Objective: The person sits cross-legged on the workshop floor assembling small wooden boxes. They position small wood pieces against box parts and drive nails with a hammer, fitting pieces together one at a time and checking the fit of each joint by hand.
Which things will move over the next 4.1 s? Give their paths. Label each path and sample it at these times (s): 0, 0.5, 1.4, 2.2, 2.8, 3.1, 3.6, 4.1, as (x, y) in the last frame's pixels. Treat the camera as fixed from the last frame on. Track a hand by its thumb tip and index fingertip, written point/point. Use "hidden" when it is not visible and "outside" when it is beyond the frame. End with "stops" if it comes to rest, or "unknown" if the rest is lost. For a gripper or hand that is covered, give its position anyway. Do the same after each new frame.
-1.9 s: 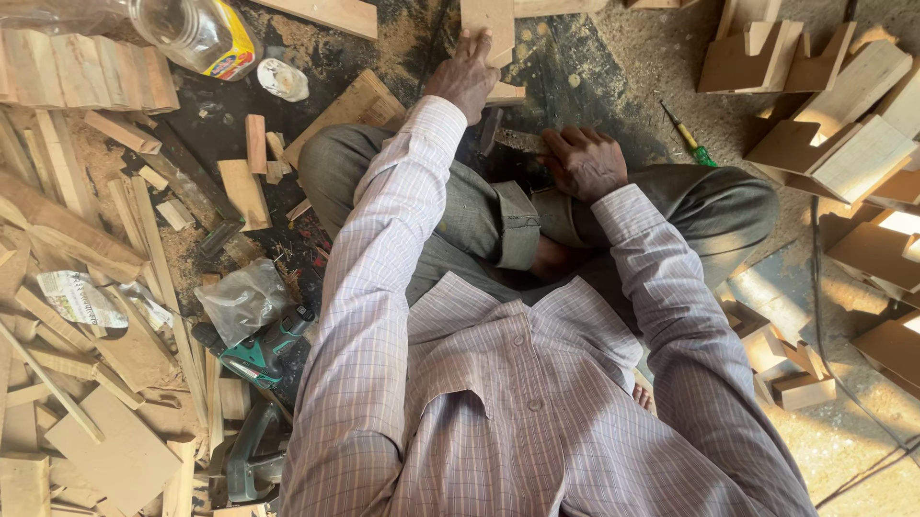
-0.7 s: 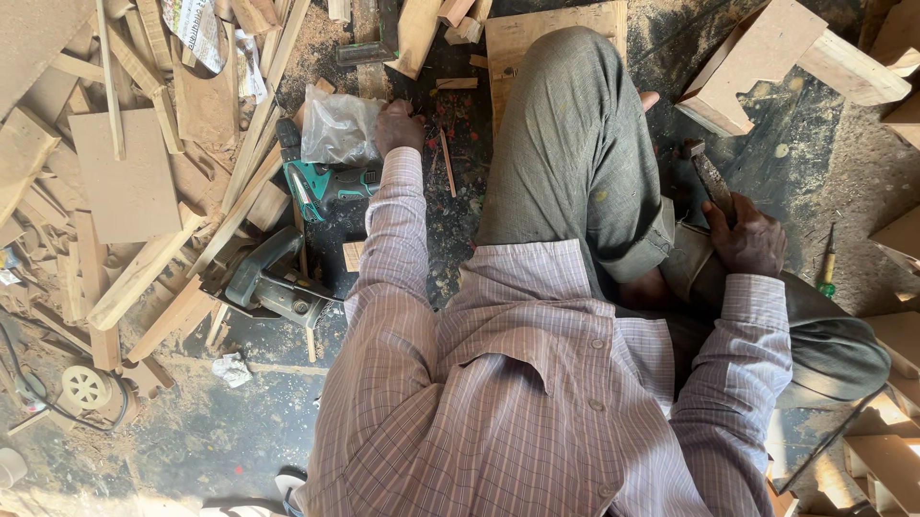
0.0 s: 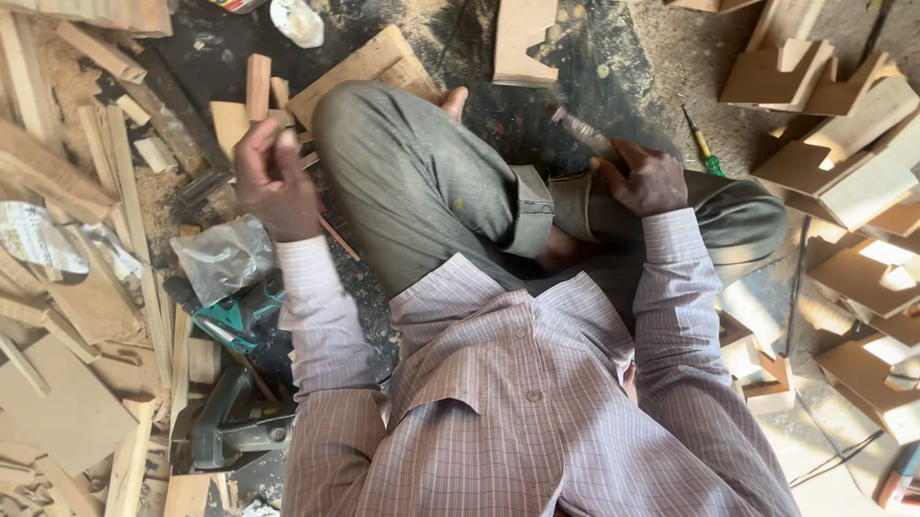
hammer with wooden handle: (586, 135) (629, 105) (632, 104) (567, 100) (575, 92) (561, 94) (572, 90) (574, 87)
wooden box with notched side panel: (525, 36) (525, 36) (538, 33) outside outside outside outside (551, 2)
left hand: (289, 138)/(278, 127) (529, 63)/(534, 49) (518, 71)/(521, 55) (525, 81)/(519, 61) (528, 76)/(516, 53) (521, 75)/(514, 53) (523, 76)/(519, 57) (511, 83)/(515, 47)
right hand: (596, 163)/(613, 138) (627, 143)/(631, 157) (630, 142)/(632, 158) (575, 143)/(585, 94) (579, 141)/(597, 91) (572, 143)/(584, 92) (578, 137)/(594, 87) (580, 141)/(596, 93)

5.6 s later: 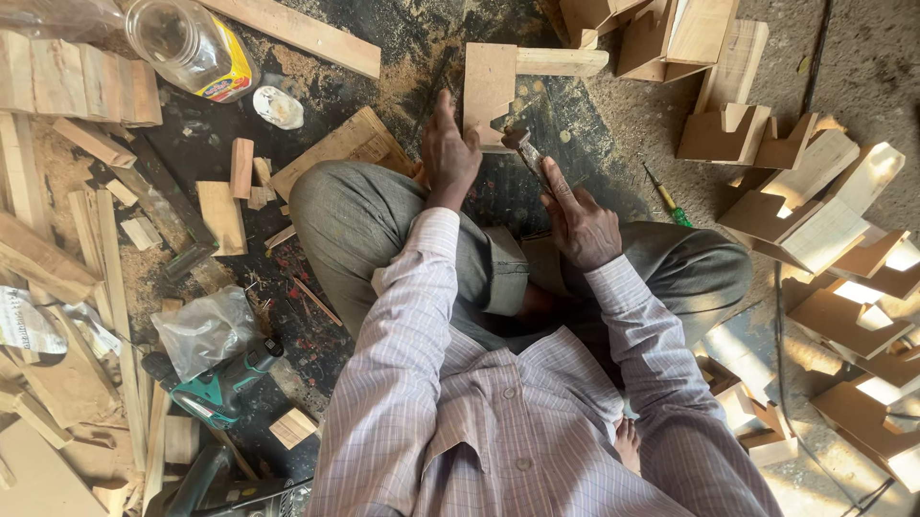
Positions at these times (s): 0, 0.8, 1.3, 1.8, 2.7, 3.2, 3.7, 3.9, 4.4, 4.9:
hammer with wooden handle: (532, 158) (556, 159) (527, 155) (563, 157) (542, 145) (518, 151) (533, 152) (561, 157) stops
left hand: (477, 124)/(441, 87) (492, 131)/(466, 118) (491, 126)/(467, 114) (492, 130)/(465, 117) (487, 130)/(464, 118) (480, 125)/(466, 115) (485, 126)/(469, 115) (483, 120)/(451, 95) (277, 248)/(248, 233) (297, 268)/(293, 274)
right hand: (543, 199)/(549, 158) (550, 194)/(559, 158) (545, 196)/(550, 158) (554, 189)/(568, 151) (546, 186)/(553, 147) (539, 195)/(541, 154) (545, 195)/(556, 154) (560, 193)/(587, 149) (560, 192)/(584, 152) (556, 195)/(582, 157)

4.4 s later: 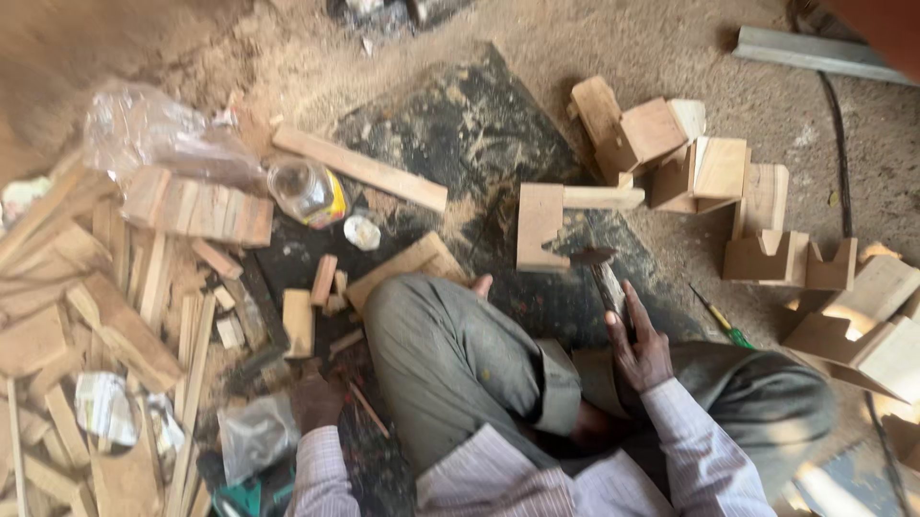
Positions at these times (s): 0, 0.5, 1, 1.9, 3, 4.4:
left hand: (338, 361)/(316, 345) (351, 383)/(346, 389) (334, 391)/(323, 390) (339, 424)/(321, 416) (503, 252)/(502, 246) (519, 261)/(520, 262)

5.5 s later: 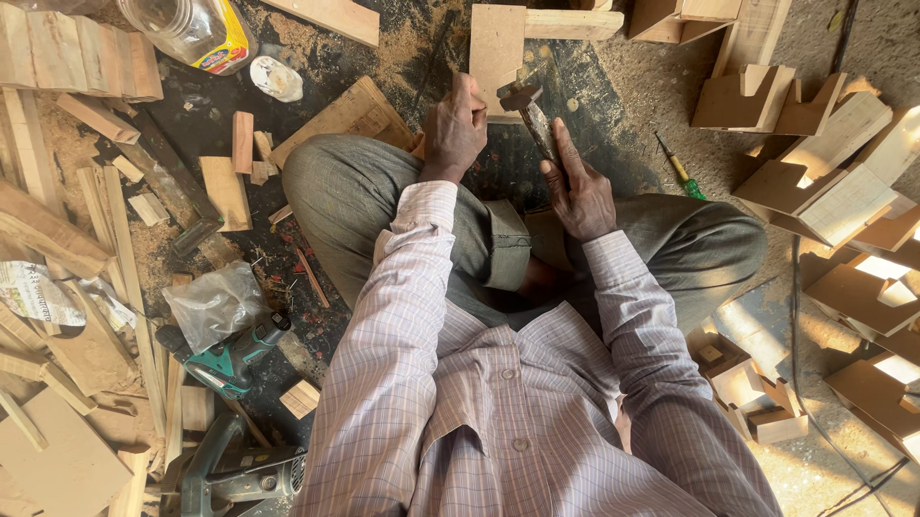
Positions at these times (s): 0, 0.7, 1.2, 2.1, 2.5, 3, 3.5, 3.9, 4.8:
hammer with wooden handle: (536, 124) (519, 112) (519, 120) (531, 123) (529, 122) (525, 118) (520, 117) (526, 129) (518, 123)
wooden box with notched side panel: (506, 50) (506, 46) (506, 51) (500, 66) (495, 85) (501, 59) (503, 56) (503, 62) (507, 52)
right hand: (544, 164)/(562, 120) (533, 151)/(543, 109) (531, 161)/(540, 119) (542, 162)/(558, 125) (543, 159)/(554, 119) (541, 160)/(553, 120) (534, 161)/(545, 119) (536, 168)/(548, 126) (533, 166)/(540, 122)

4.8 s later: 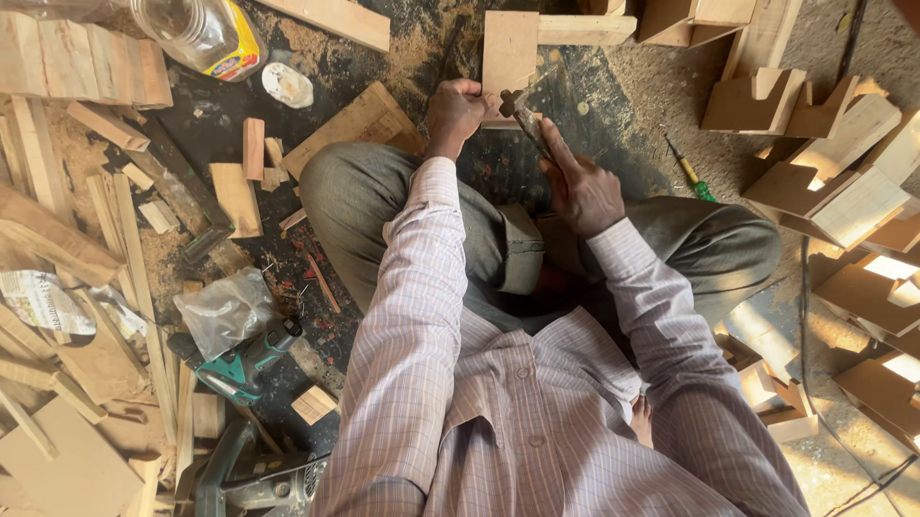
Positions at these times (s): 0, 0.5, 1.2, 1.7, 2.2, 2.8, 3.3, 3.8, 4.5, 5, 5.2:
hammer with wooden handle: (529, 125) (562, 120) (557, 121) (523, 122) (548, 124) (528, 128) (614, 125) (594, 122) (575, 139) stops
wooden box with notched side panel: (519, 55) (521, 53) (519, 52) (518, 50) (518, 53) (522, 53) (524, 63) outside outside stops
left hand: (498, 94)/(483, 86) (495, 94)/(482, 86) (492, 95)/(483, 91) (492, 90)/(480, 84) (494, 90)/(482, 82) (500, 89)/(488, 85) (497, 61)/(498, 79) outside outside outside (574, 6)/outside
right hand: (544, 168)/(552, 124) (562, 160)/(585, 117) (556, 158)/(576, 112) (541, 170)/(543, 123) (545, 158)/(559, 115) (542, 170)/(546, 127) (608, 163)/(640, 121) (593, 156)/(617, 121) (578, 162)/(598, 136) (573, 162)/(585, 144) (574, 160)/(585, 143)

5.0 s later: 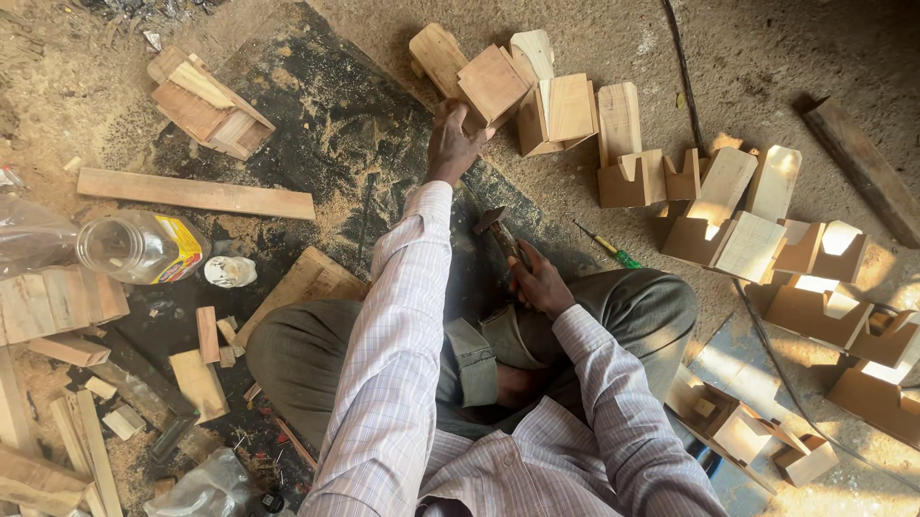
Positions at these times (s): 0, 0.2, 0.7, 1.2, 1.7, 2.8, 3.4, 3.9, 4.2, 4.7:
hammer with wooden handle: (505, 241) (502, 243) (505, 237) (503, 228) hidden (503, 227) (497, 219) (495, 222) (503, 234) hidden
wooden box with long rounded back board: (476, 80) (455, 101) (412, 176) (412, 176) (410, 173) (414, 174) (414, 176) (412, 176) (412, 175) (409, 192)
left hand: (490, 121)/(468, 96) (467, 141)/(450, 112) (465, 195)/(432, 181) (441, 169)/(405, 153) (441, 174)/(432, 166) (444, 174)/(410, 148) (444, 176)/(406, 149) (444, 176)/(405, 148) (445, 175)/(404, 148) (442, 200)/(421, 182)
right hand: (509, 260)/(517, 239) (509, 257)/(518, 238) (502, 251)/(515, 228) (497, 234)/(516, 208) (459, 175)/(450, 178) (487, 244)/(507, 228) (497, 228)/(505, 205) (495, 231)/(507, 204) (498, 229)/(493, 219) (456, 203)/(454, 182)

